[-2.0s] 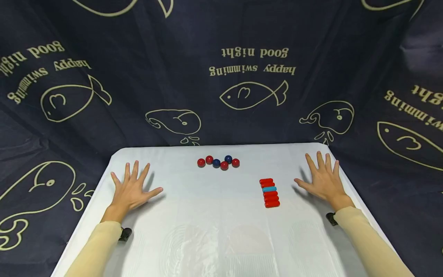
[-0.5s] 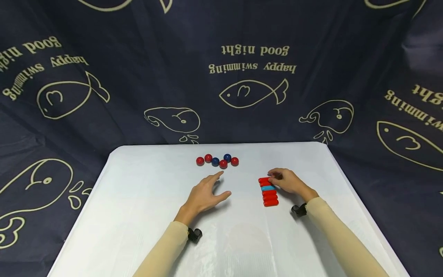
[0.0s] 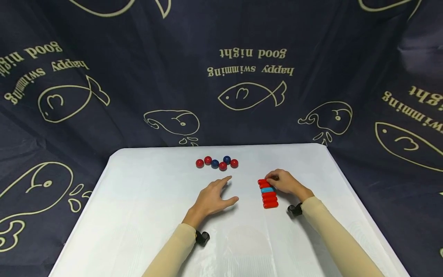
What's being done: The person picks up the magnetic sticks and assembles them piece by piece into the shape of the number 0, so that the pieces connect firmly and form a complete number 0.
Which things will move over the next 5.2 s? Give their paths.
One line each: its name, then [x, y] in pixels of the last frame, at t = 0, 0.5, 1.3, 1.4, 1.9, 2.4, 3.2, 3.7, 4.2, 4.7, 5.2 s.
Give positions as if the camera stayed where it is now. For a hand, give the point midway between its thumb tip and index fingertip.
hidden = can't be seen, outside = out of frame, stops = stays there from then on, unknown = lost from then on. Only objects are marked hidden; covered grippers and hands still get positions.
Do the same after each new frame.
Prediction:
red magnetic stick: [264, 182] [262, 179] [242, 179] [241, 180] [231, 181] [227, 181] stops
red magnetic ball: [234, 163] [234, 163] [234, 163] [234, 163] [234, 163] [234, 163] [234, 163] [235, 163] [236, 168] [237, 177] [237, 180]
left hand: [235, 188] [245, 185] [241, 180] [240, 180] [231, 182] [225, 182] stops
right hand: [268, 181] [265, 179] [247, 179] [245, 179] [235, 182] [229, 182] [236, 161] [235, 163] [237, 168] [237, 177] [238, 180]

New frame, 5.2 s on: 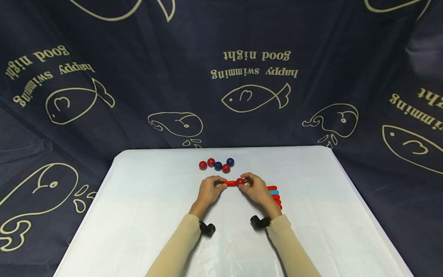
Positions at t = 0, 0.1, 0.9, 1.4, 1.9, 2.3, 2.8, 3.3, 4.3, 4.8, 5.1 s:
red magnetic ball: [203, 165] [203, 165] [203, 165] [203, 165] [203, 165] [203, 166] [209, 177] [214, 181] stops
left hand: [228, 184] [227, 184] [212, 176] [201, 165] [204, 164] [203, 167] [209, 176] [215, 181] stops

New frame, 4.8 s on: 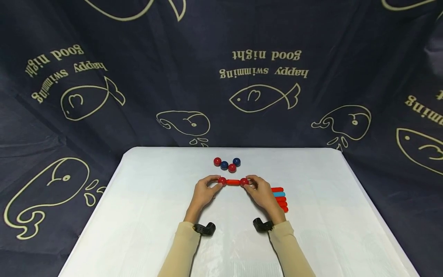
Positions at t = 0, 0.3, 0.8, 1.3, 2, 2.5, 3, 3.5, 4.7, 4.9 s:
red magnetic stick: [277, 190] [277, 190] [277, 190] [277, 190] [275, 188] [274, 186] [268, 183] [257, 183] [231, 188] [230, 188]
right hand: [246, 183] [249, 181] [278, 177] [281, 188] [278, 187] [277, 187] [271, 183] [260, 185] [233, 191] [232, 191]

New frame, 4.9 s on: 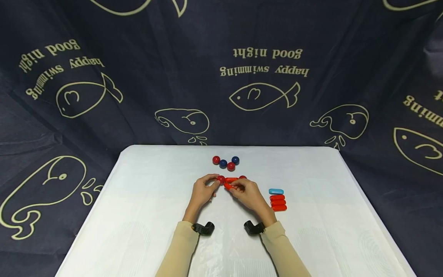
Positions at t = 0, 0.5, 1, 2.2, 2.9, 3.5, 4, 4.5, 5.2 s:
red magnetic stick: [229, 187] [227, 186] [227, 187] [221, 190] stops
right hand: [231, 189] [229, 189] [229, 190] [223, 195] [226, 189] [231, 173] [233, 165] stops

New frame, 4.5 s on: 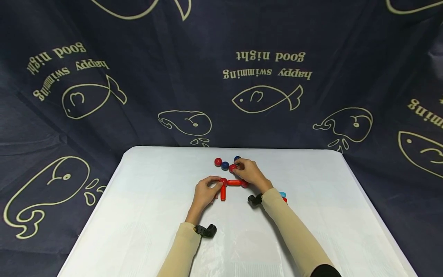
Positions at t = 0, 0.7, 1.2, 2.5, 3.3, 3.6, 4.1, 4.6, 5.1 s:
red magnetic ball: [233, 168] [235, 167] [235, 169] [230, 190] [226, 197] [224, 201] stops
right hand: [234, 168] [236, 168] [236, 170] [231, 191] [227, 199] [225, 203] stops

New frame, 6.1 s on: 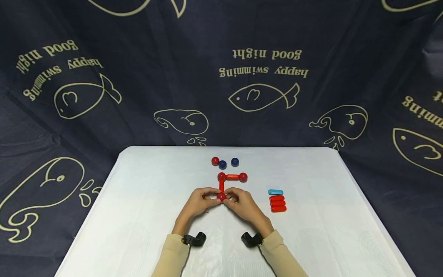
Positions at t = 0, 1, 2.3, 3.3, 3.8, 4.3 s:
light blue magnetic stick: [276, 192] [276, 192] [275, 192] [274, 189] [270, 185] [261, 188]
right hand: [224, 199] [241, 193] [280, 189] [276, 190] [271, 186] [262, 189]

